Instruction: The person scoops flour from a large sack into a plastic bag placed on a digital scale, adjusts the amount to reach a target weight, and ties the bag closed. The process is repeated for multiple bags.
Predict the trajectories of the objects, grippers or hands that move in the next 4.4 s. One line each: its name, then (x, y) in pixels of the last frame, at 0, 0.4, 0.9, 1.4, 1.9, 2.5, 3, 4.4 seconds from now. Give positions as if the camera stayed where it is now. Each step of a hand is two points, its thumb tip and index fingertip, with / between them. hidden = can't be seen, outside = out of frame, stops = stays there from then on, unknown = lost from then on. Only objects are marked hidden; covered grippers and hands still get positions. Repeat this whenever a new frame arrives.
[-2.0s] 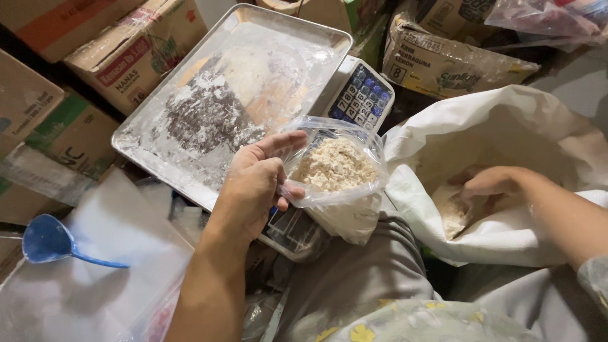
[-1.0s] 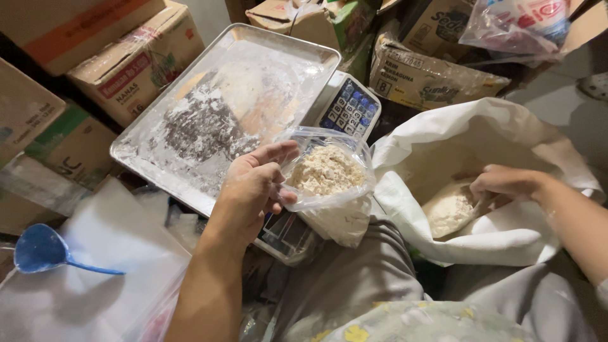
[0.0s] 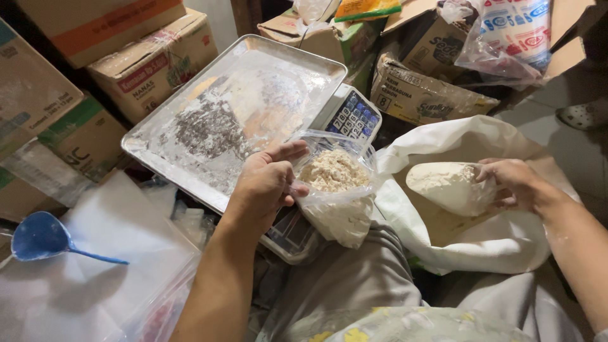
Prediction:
translucent plastic scoop: (449, 187) (450, 179) (454, 179) (457, 161) (431, 121) (368, 129) (336, 140) (335, 143)
left hand: (288, 179)/(305, 148) (289, 182)/(305, 148) (288, 179)/(303, 149) (299, 168)/(313, 135) (308, 149)/(323, 125) (317, 145)/(337, 126) (293, 151)/(311, 123) (283, 153)/(300, 108)
right hand: (480, 177)/(472, 168) (480, 170)/(472, 161) (485, 168)/(477, 162) (493, 143)/(489, 143) (465, 95)/(469, 94) (336, 133)/(376, 87) (334, 144)/(328, 83) (376, 133)/(377, 110)

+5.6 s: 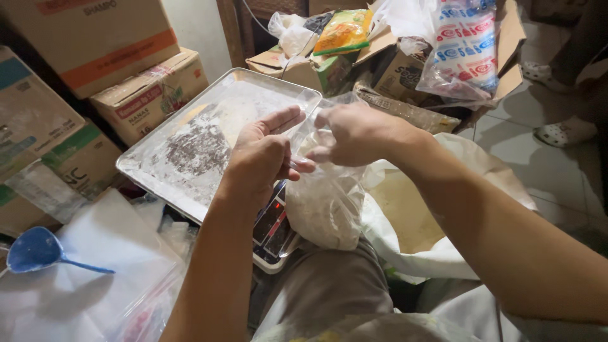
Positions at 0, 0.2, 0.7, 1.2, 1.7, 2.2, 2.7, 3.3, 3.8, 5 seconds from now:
clear plastic bag of flour: (326, 190) (325, 192) (327, 193) (326, 197) (326, 203) (328, 197) (331, 192) (333, 188) (332, 184) (329, 176)
translucent plastic scoop: (325, 144) (324, 147) (329, 153) (334, 151) (332, 133) (340, 108) (383, 90) (451, 140) (436, 206) hidden
left hand: (284, 152)/(297, 113) (285, 155)/(299, 114) (290, 156)/(304, 114) (289, 152)/(301, 113) (281, 155)/(302, 115) (278, 158)/(298, 119) (281, 160)/(295, 122) (276, 165)/(291, 126) (268, 169)/(283, 131) (259, 172)/(274, 139)
right hand: (314, 158)/(319, 128) (319, 180)/(325, 125) (325, 188)/(325, 131) (327, 188)/(319, 124) (319, 155)/(314, 94) (345, 94)/(354, 70) (440, 52)/(397, 45) (498, 123)/(461, 120) (437, 188)/(459, 174) (414, 216)/(426, 177)

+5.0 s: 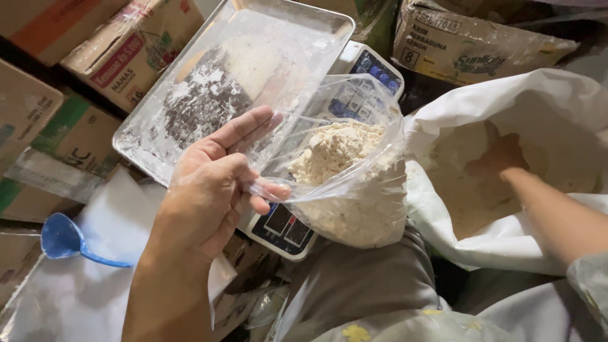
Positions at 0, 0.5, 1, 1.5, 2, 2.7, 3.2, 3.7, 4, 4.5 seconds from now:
translucent plastic scoop: hidden hidden hidden hidden hidden (461, 198) (473, 198) (487, 188) (497, 169) (494, 149)
left hand: (248, 176)/(270, 117) (248, 173)/(269, 116) (248, 175)/(270, 118) (249, 172)/(270, 116) (251, 175)/(272, 117) (255, 185)/(273, 124) (261, 181)/(284, 112) (277, 160)/(298, 90) (286, 150)/(303, 77) (283, 149)/(303, 80)
right hand: (466, 172)/(490, 120) (453, 178)/(482, 122) (444, 173)/(488, 122) (449, 174)/(484, 135) (445, 195)/(443, 147) (466, 203)/(469, 204) (490, 189)/(485, 182) (526, 176)/(522, 180) (540, 166)/(528, 165) (539, 142)/(524, 126)

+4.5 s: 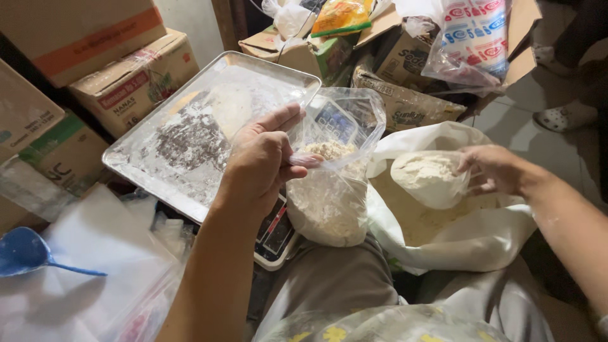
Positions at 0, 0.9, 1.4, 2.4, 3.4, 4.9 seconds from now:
clear plastic bag of flour: (331, 173) (331, 177) (329, 189) (323, 187) (326, 179) (328, 176)
translucent plastic scoop: (430, 178) (407, 58) (352, 111) (329, 102) (386, 70) (419, 199)
left hand: (284, 153)/(297, 110) (293, 132)/(306, 102) (295, 127)/(318, 101) (272, 137)/(289, 93) (270, 142)/(285, 97) (270, 147)/(282, 105)
right hand: (458, 169)/(448, 161) (442, 18)/(446, 14) (325, 118)/(333, 66) (317, 113)/(307, 43) (374, 68)/(381, 5) (428, 147)/(432, 144)

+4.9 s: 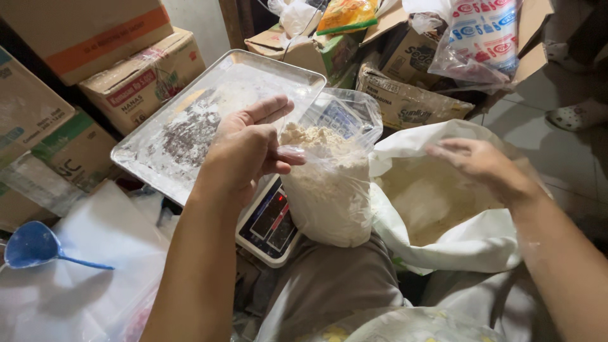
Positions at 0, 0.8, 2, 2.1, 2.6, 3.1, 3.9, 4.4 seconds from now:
clear plastic bag of flour: (330, 176) (330, 180) (342, 82) (328, 64) (221, 52) (205, 79) (213, 83) (226, 101)
left hand: (271, 146)/(285, 104) (290, 143)/(269, 140) outside/(282, 23) outside outside outside outside (140, 27)/(140, 18)
right hand: (432, 148)/(437, 145) (371, 125)/(368, 144) outside outside outside outside outside (267, 15)/(256, 10)

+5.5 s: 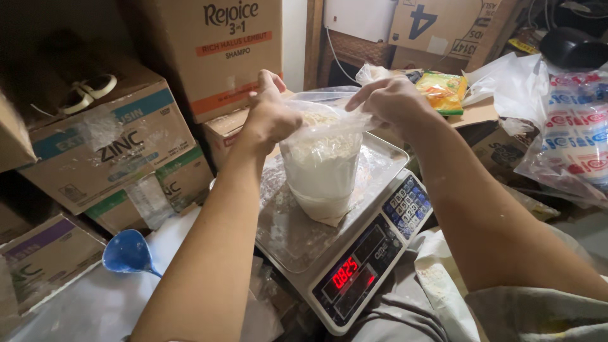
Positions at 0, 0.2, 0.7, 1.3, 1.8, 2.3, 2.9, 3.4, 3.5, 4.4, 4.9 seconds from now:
blue plastic ladle: (132, 256) (132, 256) (132, 256) (132, 256) (132, 256) (132, 256) (156, 229) (370, 195) (406, 199) (526, 289) (483, 270)
left hand: (293, 110)/(277, 84) (284, 102)/(281, 87) (305, 104)/(295, 79) (283, 156)/(279, 149) (269, 209)/(261, 202) (158, 267)/(109, 274) (196, 259)/(158, 263) (380, 261)/(351, 243) (407, 269)/(381, 245) (490, 315)/(482, 284) (464, 274)/(455, 258)
right hand: (362, 109)/(353, 100) (352, 114)/(346, 94) (343, 113)/(339, 66) (404, 161)/(406, 150) (346, 208)/(342, 194) (212, 267)/(200, 257) (212, 242)/(210, 242) (365, 257)/(353, 247) (392, 262)/(380, 251) (529, 312)/(518, 310) (489, 286)/(483, 286)

